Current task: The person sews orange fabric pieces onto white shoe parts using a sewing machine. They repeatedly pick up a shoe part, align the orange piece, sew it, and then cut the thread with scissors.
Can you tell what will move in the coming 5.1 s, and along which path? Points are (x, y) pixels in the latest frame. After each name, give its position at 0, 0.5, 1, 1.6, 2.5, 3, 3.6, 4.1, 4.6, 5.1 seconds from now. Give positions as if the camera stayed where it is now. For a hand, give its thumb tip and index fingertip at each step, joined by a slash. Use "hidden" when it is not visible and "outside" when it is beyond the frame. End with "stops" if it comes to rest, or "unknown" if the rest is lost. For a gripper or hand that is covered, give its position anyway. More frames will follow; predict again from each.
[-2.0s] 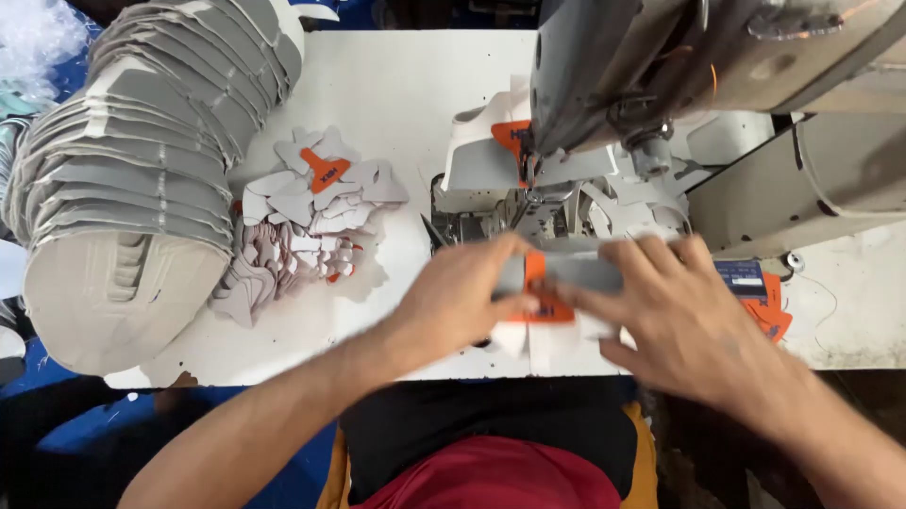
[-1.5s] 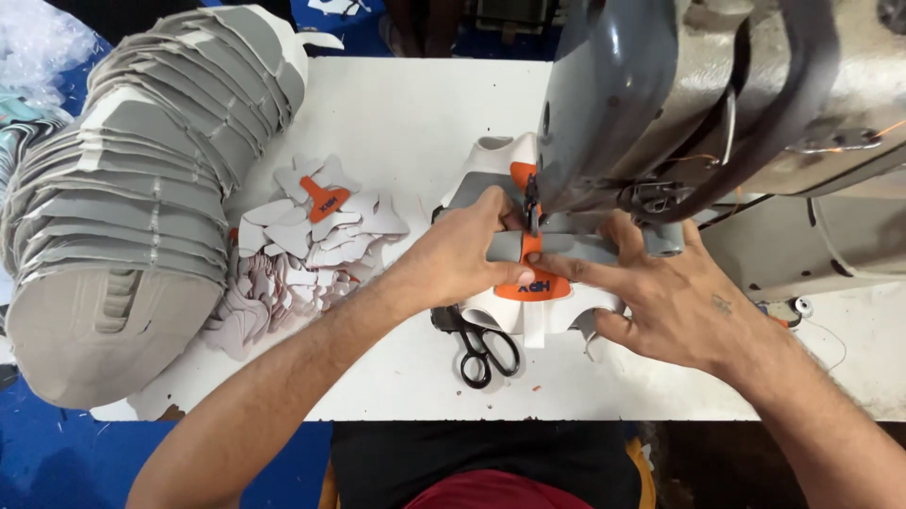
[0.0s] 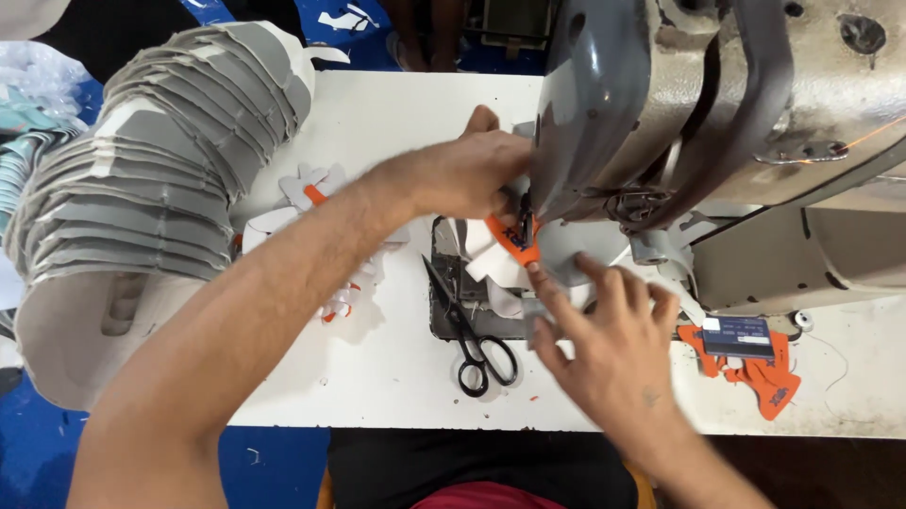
grey and white shoe upper with orange patch: (505, 160) (525, 120) (488, 129) (441, 218) (427, 215) (430, 216) (437, 219) (435, 210) (417, 223) (453, 23)
grey and white shoe upper with orange patch: (531, 247) (521, 232) (500, 240) (536, 266) (522, 244) (525, 245) (529, 252) (529, 252) (529, 252) (513, 242)
black scissors: (471, 342) (471, 342) (471, 342) (471, 342) (471, 342) (477, 388) (465, 405) (471, 339) (470, 333) (492, 366)
left hand: (507, 211)/(535, 188) (503, 208)/(534, 168) (478, 223)/(474, 177) (520, 295)/(498, 254) (510, 261)/(482, 234) (514, 266)/(485, 237) (411, 248)/(402, 237) (417, 261)/(404, 251) (396, 265)/(384, 248) (504, 249)/(515, 245)
right hand: (534, 325)/(530, 273) (543, 298)/(536, 247) (575, 266)/(542, 236) (586, 192)/(581, 192) (624, 227)/(625, 215) (476, 379)/(483, 353) (481, 421)/(492, 398) (451, 355)/(482, 312) (461, 348)/(475, 338) (547, 328)/(565, 292)

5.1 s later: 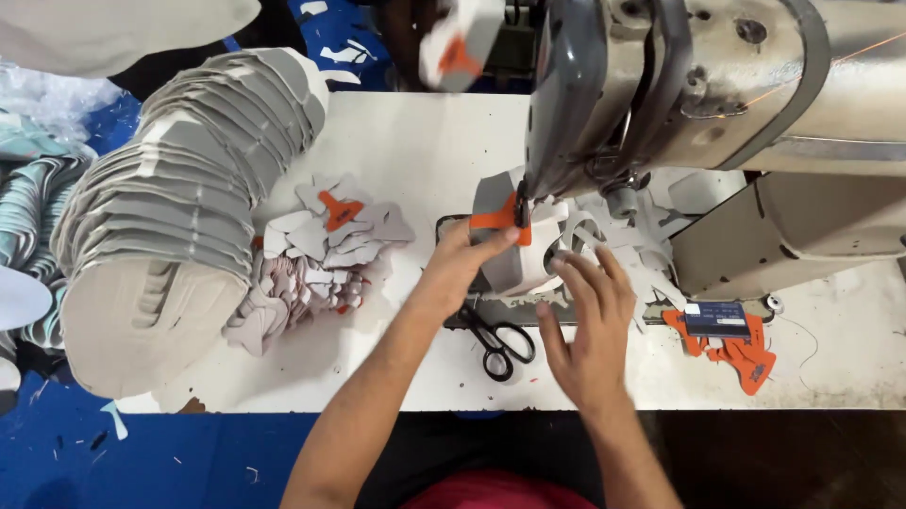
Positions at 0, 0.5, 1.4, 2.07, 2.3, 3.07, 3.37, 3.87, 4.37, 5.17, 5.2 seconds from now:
grey and white shoe upper with orange patch: (512, 233) (507, 236) (514, 236) (518, 240) (513, 238) (522, 227) (523, 213) (511, 198) (489, 199) stops
left hand: (505, 233)/(515, 233) (518, 227)/(522, 212) (461, 233)/(453, 217) (488, 276)/(490, 252) (497, 287)/(500, 256) (524, 277)/(520, 240) (498, 256)/(505, 228) (492, 236)/(494, 221) (338, 286)/(302, 256) (340, 316)/(324, 310) (358, 304)/(344, 300)
right hand: (545, 298)/(559, 263) (541, 290)/(535, 259) (561, 266)/(544, 233) (563, 265)/(550, 236) (572, 249)/(549, 232) (582, 204)/(563, 200) (580, 223)/(566, 210) (852, 302)/(898, 277) (737, 344)/(734, 330) (531, 376)/(523, 341) (537, 368)/(534, 332)

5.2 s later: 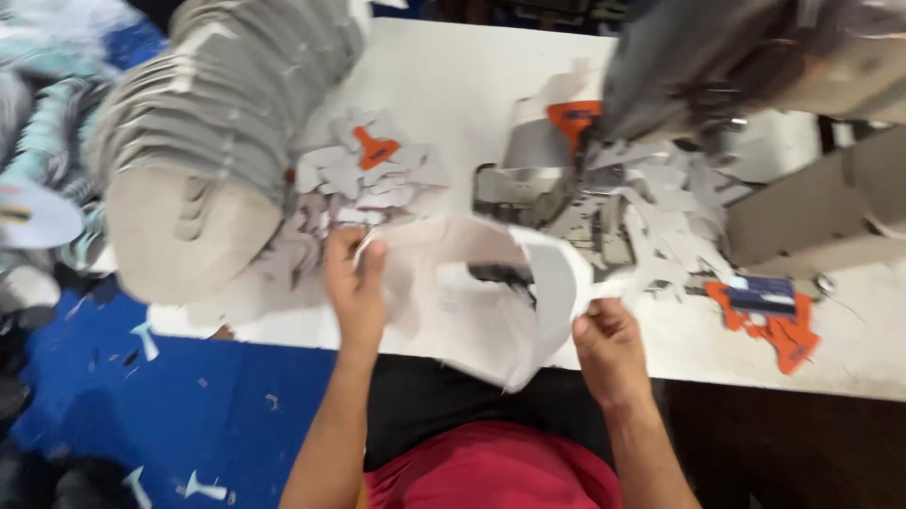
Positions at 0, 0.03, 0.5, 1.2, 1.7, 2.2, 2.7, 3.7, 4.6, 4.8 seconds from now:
grey and white shoe upper: (488, 294) (494, 280) (537, 242) (533, 238) (528, 235) (524, 238) (519, 252) (526, 230) (520, 238) (505, 251)
orange HRX logo patch: (375, 148) (375, 148) (375, 148) (375, 148) (375, 148) (375, 148) (417, 179) (535, 268) (522, 276) (496, 281)
left hand: (377, 248)/(361, 241) (396, 238)/(381, 233) (565, 270)/(551, 237) (560, 276)/(518, 227) (551, 269)/(535, 275) (547, 267)/(510, 254) (396, 150)/(394, 126) (536, 269)/(529, 253) (520, 274)/(491, 242) (501, 281)/(489, 262)
right hand: (569, 323)/(562, 288) (575, 316)/(573, 281) (611, 287)/(592, 263) (594, 268)/(581, 254) (581, 276)/(574, 258) (579, 278)/(571, 261) (567, 283)/(572, 272) (567, 267)/(570, 258) (545, 282)/(554, 264) (554, 300)/(549, 274)

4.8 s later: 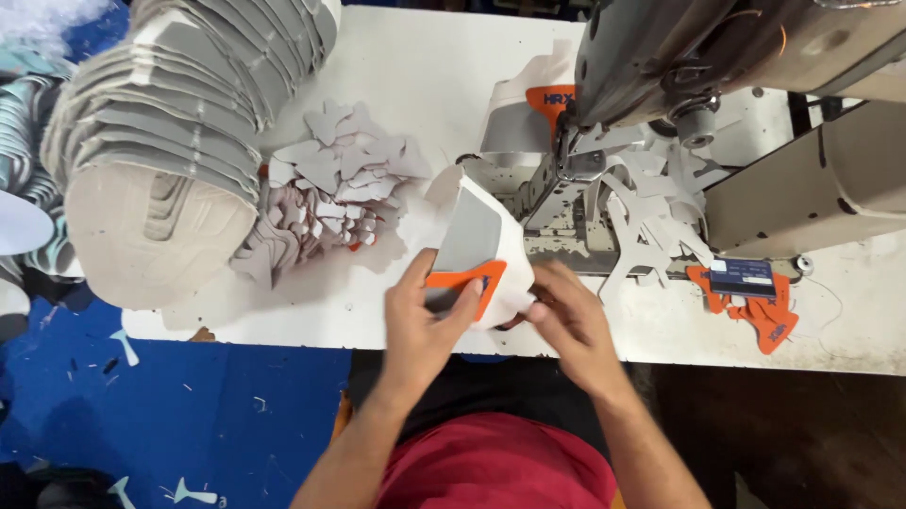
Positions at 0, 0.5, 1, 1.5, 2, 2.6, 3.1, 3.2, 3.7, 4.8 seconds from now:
grey and white shoe upper with orange patch: (527, 113) (527, 113) (527, 113) (527, 113) (527, 113) hidden hidden hidden (534, 52) (460, 158)
grey and white shoe upper: (481, 252) (577, 361) (572, 215) (563, 197) (564, 188) (554, 165) (551, 157) (549, 158) (534, 155) (551, 186)
orange HRX logo patch: (474, 283) (567, 363) (567, 207) (557, 189) (556, 183) (551, 154) (541, 148) (538, 147) (532, 132) (541, 174)
left hand: (479, 283)/(466, 264) (567, 376)/(559, 332) (561, 219)/(544, 163) (552, 196)/(532, 149) (541, 190)/(525, 138) (544, 148)/(571, 112) (538, 143)/(574, 113) (536, 140)/(570, 107) (522, 142)/(519, 109) (551, 187)/(520, 166)
right hand: (535, 300)/(528, 273) (640, 387)/(571, 348) (613, 248)/(568, 194) (626, 219)/(562, 171) (613, 222)/(579, 187) (589, 221)/(572, 173) (571, 218)/(566, 166) (573, 216)/(567, 164) (612, 188)/(583, 151) (586, 110)/(592, 90)

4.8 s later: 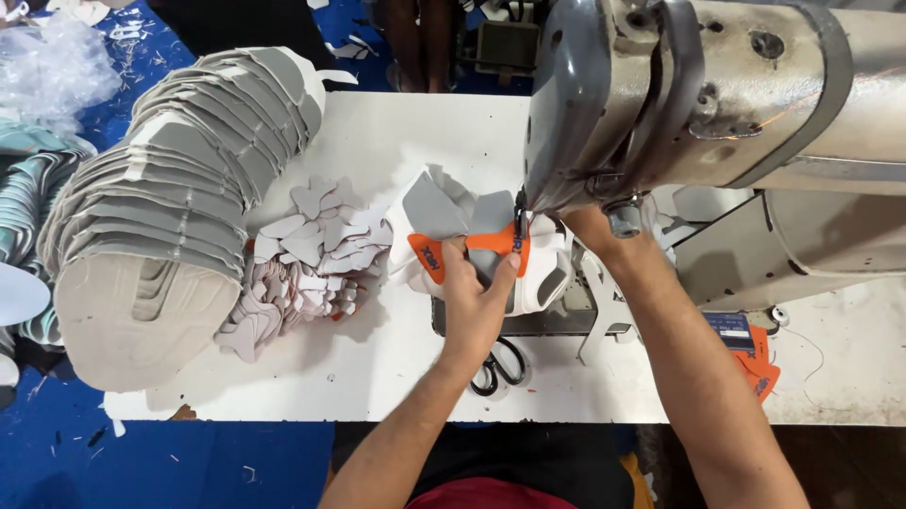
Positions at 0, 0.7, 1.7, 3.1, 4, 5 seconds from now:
grey and white shoe upper with orange patch: (429, 229) (427, 240) (402, 34) hidden hidden hidden
grey and white shoe upper: (517, 254) (510, 253) (518, 246) (509, 247) (510, 250) (520, 229)
orange HRX logo patch: (507, 243) (501, 237) (503, 229) (491, 212) (502, 249) (520, 229)
black scissors: (495, 363) (467, 372) (467, 360) stops
left hand: (514, 258)/(485, 237) (431, 274)/(418, 270) (498, 240)/(503, 236) (453, 223)/(437, 187) (492, 299)/(495, 255) (495, 272)/(506, 246)
right hand: (547, 181)/(551, 163) (479, 381)/(484, 334) (541, 328)/(554, 306) (558, 279)/(538, 244) (568, 254)/(542, 241) (584, 230)/(565, 220)

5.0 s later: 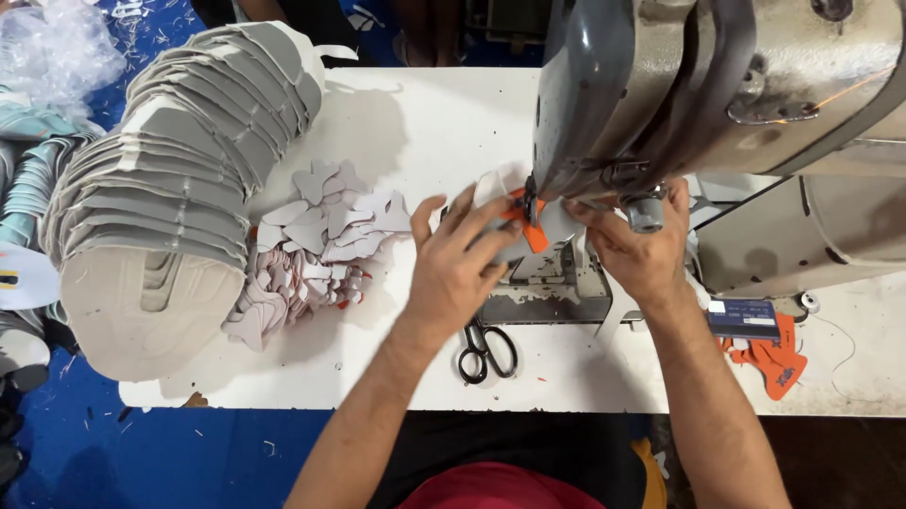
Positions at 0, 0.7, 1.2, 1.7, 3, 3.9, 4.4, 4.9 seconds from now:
grey and white shoe upper: (527, 219) (513, 203) (489, 211) stops
grey and white shoe upper: hidden hidden (167, 304) (451, 331) (488, 293) (495, 297) stops
orange HRX logo patch: (527, 219) (519, 195) (511, 195) stops
left hand: (504, 261)/(514, 235) (498, 235)/(504, 214) (116, 382)/(88, 394) (329, 303)/(300, 283) (512, 335)/(487, 315) (480, 306)/(461, 306) (391, 231)/(383, 206) (348, 326)/(352, 315)
right hand: (598, 215)/(577, 205) (892, 300)/outside (677, 346)/(672, 330) (554, 365)/(549, 331) (557, 316)/(545, 305) (543, 329)/(545, 315) (546, 331)/(547, 321) (549, 322)/(547, 317)

